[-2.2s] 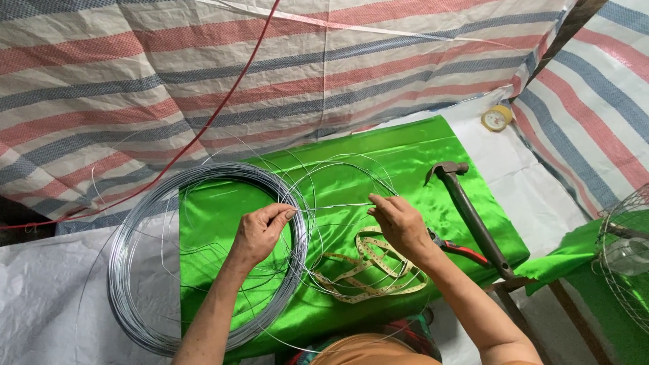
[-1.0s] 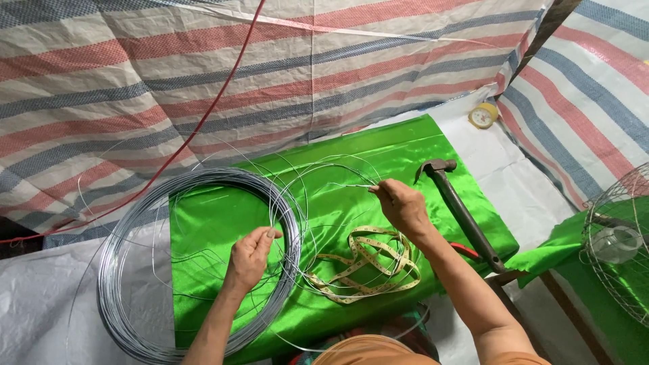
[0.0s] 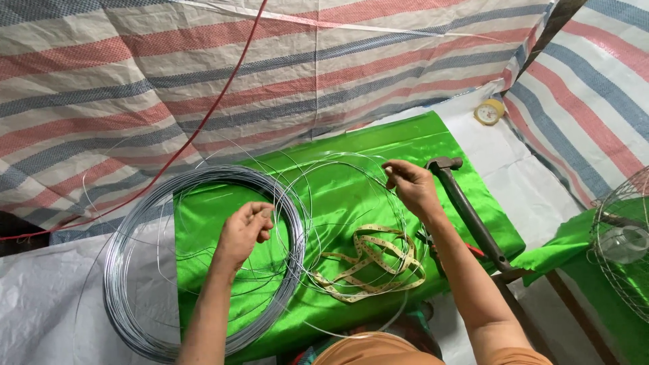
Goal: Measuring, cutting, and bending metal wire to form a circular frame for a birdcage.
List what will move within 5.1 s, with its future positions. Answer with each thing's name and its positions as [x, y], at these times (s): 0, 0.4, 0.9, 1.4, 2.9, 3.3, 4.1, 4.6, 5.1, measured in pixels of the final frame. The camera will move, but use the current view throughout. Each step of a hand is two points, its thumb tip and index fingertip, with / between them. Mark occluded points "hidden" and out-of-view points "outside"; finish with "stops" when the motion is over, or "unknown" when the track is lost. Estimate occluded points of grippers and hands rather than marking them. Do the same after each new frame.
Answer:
thin silver wire hoops: [342, 245] [330, 229] [325, 223] [325, 234] [368, 203] [374, 201] [371, 206] [372, 200] [372, 191]
left hand: [268, 212]/[271, 206] [233, 216]/[246, 218] [241, 238]/[255, 229] [236, 232]/[248, 224] [279, 207]/[261, 194] [289, 198]/[283, 195] [298, 177]/[296, 177] [307, 163]/[307, 161] [296, 158]/[300, 157]
right hand: [386, 171]/[381, 162] [398, 167]/[394, 155] [390, 174]/[385, 163] [386, 189]/[382, 174] [448, 185]/[441, 186] [445, 185]/[437, 186] [445, 186]/[437, 188] [453, 184]/[444, 184] [460, 182]/[450, 183]

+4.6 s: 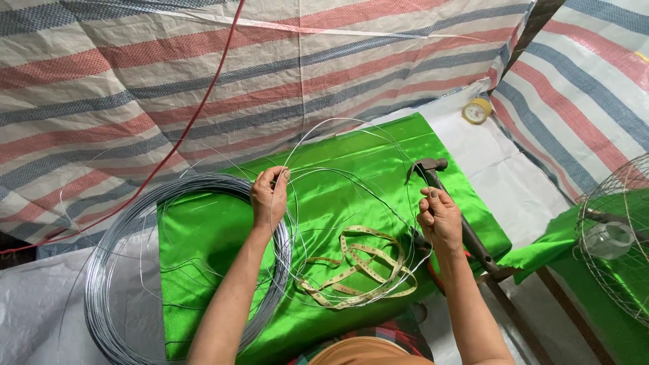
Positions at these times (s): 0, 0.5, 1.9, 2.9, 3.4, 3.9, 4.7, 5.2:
thin silver wire hoops: [355, 208] [354, 199] [347, 203] [321, 244] [319, 273] [309, 284] [295, 242] [297, 229]
left hand: [287, 173]/[287, 170] [276, 168]/[280, 166] [268, 189]/[274, 184] [224, 231]/[236, 234] [232, 263]/[241, 268] [267, 205]/[278, 196] [195, 190]/[207, 184] [202, 205]/[213, 197]
right hand: [435, 189]/[426, 189] [442, 187]/[433, 188] [428, 179]/[428, 176] [405, 196]/[392, 204] [396, 213]/[388, 210] [370, 223]/[362, 217] [380, 215]/[365, 207] [384, 201]/[374, 197]

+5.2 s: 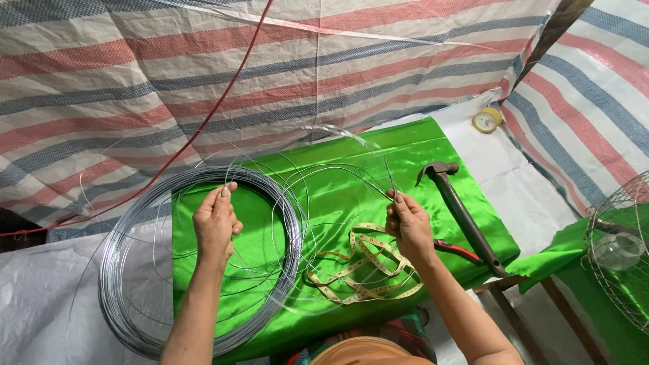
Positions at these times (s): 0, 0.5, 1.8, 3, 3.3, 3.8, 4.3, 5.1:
thin silver wire hoops: [312, 218] [363, 192] [402, 185] [373, 203] [338, 205] [334, 216] [347, 228] [359, 228]
left hand: [222, 190]/[232, 183] [258, 180]/[280, 175] [310, 179]/[317, 179] [277, 203]/[291, 201] [243, 206]/[251, 202] [244, 219]/[250, 218] [269, 219]/[272, 221] [275, 194]/[284, 196]
right hand: [399, 195]/[389, 190] [454, 179]/[445, 176] [502, 182]/[493, 179] [461, 192]/[456, 183] [432, 195]/[431, 178] [421, 191]/[417, 186] [429, 191]/[425, 187] [454, 197]/[445, 193]

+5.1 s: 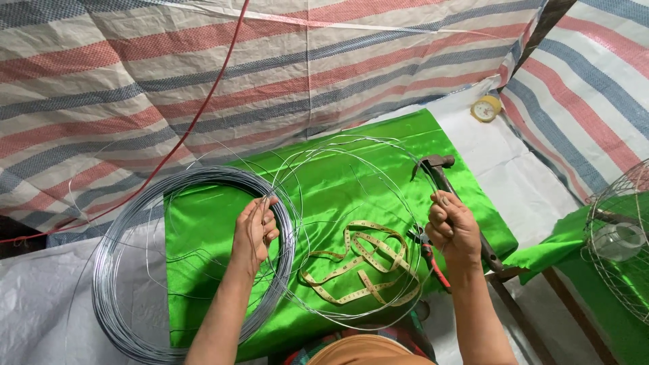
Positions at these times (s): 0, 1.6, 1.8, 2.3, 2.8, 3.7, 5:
thin silver wire hoops: [350, 231] hidden hidden hidden [272, 170] [327, 191] [346, 216]
single twisted wire hoop: hidden hidden hidden hidden [333, 236] [349, 233] [349, 233]
right hand: [445, 198]/[436, 194] [414, 196]/[406, 192] [411, 199]/[405, 195] [406, 200]/[407, 196] [399, 211]/[403, 199] [447, 198]/[429, 187] [424, 212]/[428, 204]

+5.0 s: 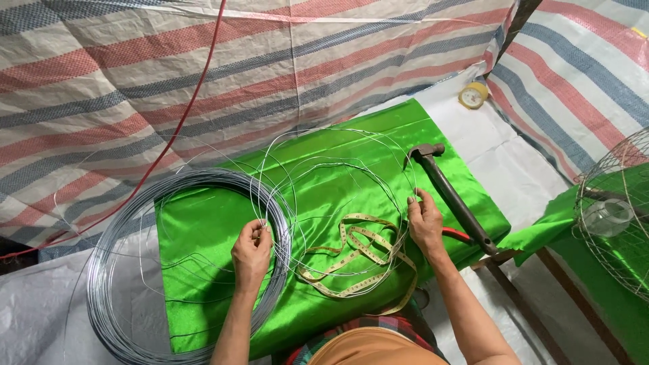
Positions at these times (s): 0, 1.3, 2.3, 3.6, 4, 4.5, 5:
thin silver wire hoops: [335, 208] [331, 204] [425, 152] [358, 181] [357, 181] [357, 184] [351, 184]
single twisted wire hoop: [337, 228] [337, 211] [426, 152] [358, 181] [358, 180] [356, 184] hidden
left hand: [269, 231]/[267, 226] [254, 220]/[261, 205] [365, 182]/[349, 172] [341, 242]/[343, 236] [330, 244]/[328, 228] [306, 246]/[305, 229] [274, 269]/[265, 251]
right hand: [411, 199]/[415, 191] [405, 210]/[413, 198] [509, 169]/[495, 168] [422, 166]/[420, 169] [413, 174]/[432, 170] [413, 174]/[437, 168] [353, 219]/[351, 204]

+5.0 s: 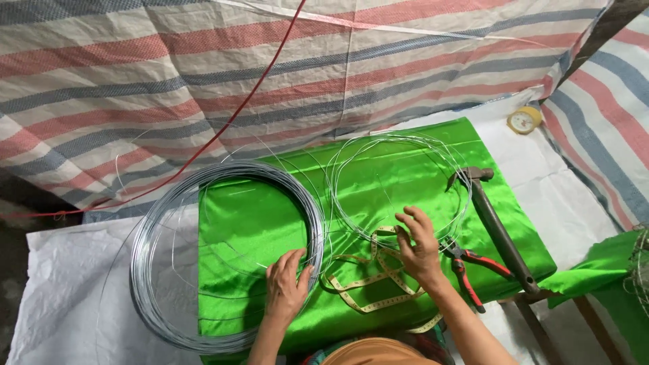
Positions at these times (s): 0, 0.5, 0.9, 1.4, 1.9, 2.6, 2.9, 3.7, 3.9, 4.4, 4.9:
short piece of thin wire: [390, 206] [390, 206] [382, 202] [407, 202] [386, 198] [383, 198] [381, 198] [384, 199] [384, 198] [381, 201] [377, 206]
left hand: [310, 269]/[302, 249] [318, 281]/[308, 257] [319, 259]/[309, 235] [306, 280]/[290, 257] [266, 293]/[260, 287] [273, 303]/[273, 294] [271, 310]/[266, 296] [271, 320]/[268, 315] [270, 319]/[267, 315] [267, 318]/[266, 315] [292, 292]/[273, 256]
right hand: [397, 230]/[398, 215] [397, 219]/[402, 199] [394, 204]/[389, 195] [415, 210]/[407, 203] [402, 205]/[396, 198] [401, 203]/[398, 196] [400, 203]/[397, 196] [402, 205]/[399, 198] [401, 206]/[398, 197] [391, 218]/[391, 203] [390, 224]/[381, 208]

